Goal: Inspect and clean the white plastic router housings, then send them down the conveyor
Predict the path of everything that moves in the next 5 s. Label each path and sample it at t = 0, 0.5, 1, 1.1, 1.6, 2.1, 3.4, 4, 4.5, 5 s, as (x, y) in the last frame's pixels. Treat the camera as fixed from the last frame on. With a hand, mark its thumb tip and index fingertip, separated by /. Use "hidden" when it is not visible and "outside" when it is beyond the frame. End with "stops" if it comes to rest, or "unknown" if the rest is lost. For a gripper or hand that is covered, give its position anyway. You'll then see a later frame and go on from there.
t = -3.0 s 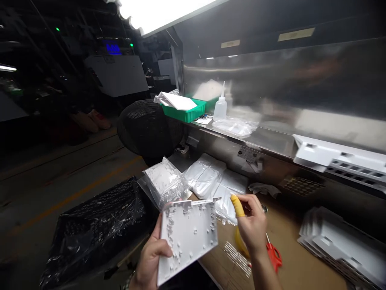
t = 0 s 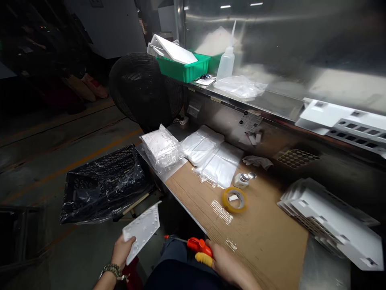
white plastic router housing: (142, 230) (164, 222) (189, 212) (195, 210) (262, 227) (267, 232) (233, 186) (223, 193) (225, 189) (174, 153)
red air blow gun: (198, 246) (211, 247) (257, 226) (254, 226) stops
clear plastic bag: (221, 165) (221, 165) (221, 165) (221, 165) (221, 165) (222, 165) (221, 161) (217, 167) (223, 187) (177, 152)
right hand: (197, 261)/(202, 259) (214, 256)/(210, 256) (262, 227)/(265, 224) (249, 223)/(249, 218) (294, 268)/(285, 258) (304, 281)/(297, 271) (226, 207)/(242, 216) (217, 217)/(229, 209) (230, 210)/(245, 210) (166, 183)/(159, 175)

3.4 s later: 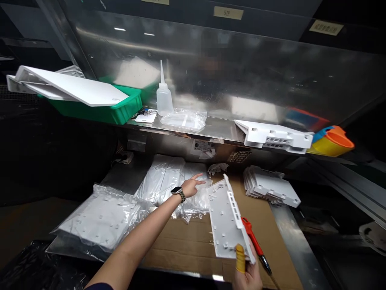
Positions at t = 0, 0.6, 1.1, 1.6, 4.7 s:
white plastic router housing: (228, 219) (225, 234) (231, 236) (164, 251) (117, 232)
white plastic router housing: (274, 187) (274, 187) (274, 187) (274, 187) (205, 239)
clear plastic bag: (198, 192) (201, 203) (226, 231) (167, 244) (123, 238)
left hand: (204, 189)/(206, 182) (213, 195)/(219, 188) (226, 261)/(239, 222) (149, 244)/(156, 223) outside/(234, 248)
right hand: (235, 248)/(244, 237) (233, 267)/(234, 243) (244, 254)/(249, 236) outside (324, 254)/(326, 242)

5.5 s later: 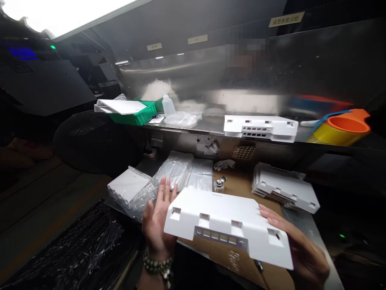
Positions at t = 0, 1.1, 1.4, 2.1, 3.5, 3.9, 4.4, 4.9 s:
white plastic router housing: (226, 223) (197, 198) (201, 200) (189, 200) (184, 206) (188, 206) (198, 207) (178, 203)
left hand: (154, 196)/(168, 180) (140, 197)/(167, 184) (146, 196)/(173, 186) (164, 210)/(167, 190) (145, 225)/(156, 198) (158, 202)/(161, 202) (171, 215)/(169, 213) (160, 206)/(157, 206)
right hand: (282, 241)/(271, 223) (247, 223)/(244, 208) (251, 225)/(248, 210) (228, 219)/(229, 196) (232, 215)/(228, 198) (231, 217)/(226, 207) (237, 218)/(233, 204) (235, 205)/(229, 200)

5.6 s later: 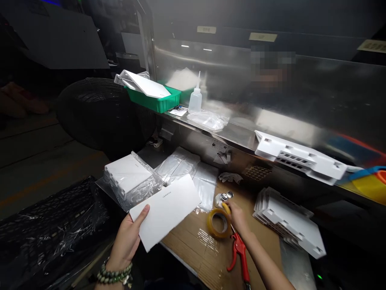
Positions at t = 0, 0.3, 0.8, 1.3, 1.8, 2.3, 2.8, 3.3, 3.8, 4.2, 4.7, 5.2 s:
white plastic router housing: (165, 210) (168, 209) (172, 211) (173, 206) (183, 210) (192, 213) (195, 215) (200, 219) (204, 221) (204, 219) (199, 216) (201, 215)
small white wiping cloth: (224, 201) (224, 197) (224, 196) (224, 197) (207, 209) (198, 224) (215, 213) (203, 235) (273, 214) (241, 221) (213, 226) (210, 230)
left hand: (151, 205)/(150, 200) (150, 202)/(152, 198) (146, 206)/(149, 199) (165, 220)/(163, 214) (176, 232)/(183, 220) (181, 234)/(193, 226) (184, 236)/(196, 229) (188, 237)/(200, 232) (189, 243)/(197, 234) (190, 240)/(200, 234) (189, 237)/(202, 230) (190, 237)/(202, 230)
right hand: (228, 209)/(222, 204) (230, 198)/(225, 197) (224, 198)/(226, 196) (222, 199)/(225, 197) (210, 211)/(208, 207) (203, 227)/(199, 224) (214, 220)/(210, 219) (209, 234)/(205, 229) (269, 218)/(274, 204) (239, 226)/(239, 221) (215, 233)/(211, 229) (214, 237)/(211, 232)

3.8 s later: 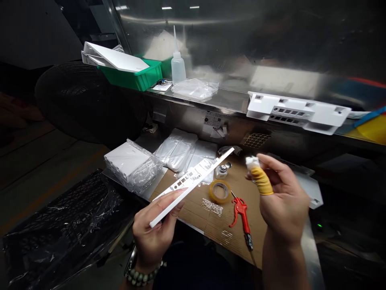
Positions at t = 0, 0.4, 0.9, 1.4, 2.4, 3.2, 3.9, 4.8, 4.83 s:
white plastic router housing: (191, 184) (191, 183) (188, 182) (189, 181) (189, 185) (186, 186) (157, 175) (154, 183) (153, 184)
small white wiping cloth: (252, 163) (220, 176) (193, 185) (190, 188) (226, 177) (226, 187) (224, 169) (229, 155) (232, 154)
left hand: (179, 204)/(181, 194) (180, 202)/(184, 193) (181, 200)/(189, 191) (181, 200)/(189, 192) (177, 207)/(182, 198) (178, 200)/(175, 191) (121, 179)/(129, 167) (94, 189)/(113, 168) (95, 190)/(112, 169)
right hand: (253, 172)/(259, 158) (224, 184)/(223, 179) (200, 192)/(194, 188) (198, 195)/(194, 191) (230, 181)/(230, 180) (230, 183)/(218, 181) (222, 169)/(224, 167) (231, 161)/(231, 159) (232, 161)/(231, 159)

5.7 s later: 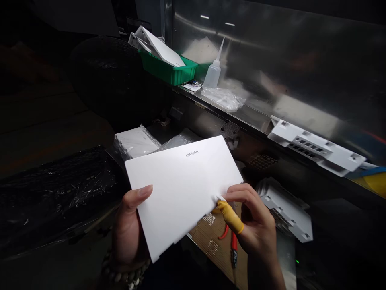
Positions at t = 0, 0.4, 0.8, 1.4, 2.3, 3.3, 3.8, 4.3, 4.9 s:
white plastic router housing: (182, 192) (182, 191) (184, 190) (187, 191) (189, 188) (189, 192) (192, 193) (186, 179) (181, 174)
small white wiping cloth: (218, 198) (217, 198) (217, 197) (220, 199) (292, 221) (226, 202) (227, 202) (297, 211) (254, 200)
left hand: (150, 181)/(163, 164) (154, 181)/(164, 163) (156, 181)/(163, 162) (158, 183)/(166, 163) (145, 177)/(153, 159) (156, 190)/(164, 164) (165, 190)/(170, 166) (151, 165)/(161, 154) (139, 162)/(153, 149)
right hand: (222, 205)/(223, 204) (219, 203)/(220, 204) (221, 203)/(220, 204) (223, 204)/(224, 205) (308, 227)/(293, 223) (229, 208)/(231, 209) (228, 207)/(231, 210) (307, 206)/(298, 209) (259, 198)/(256, 196)

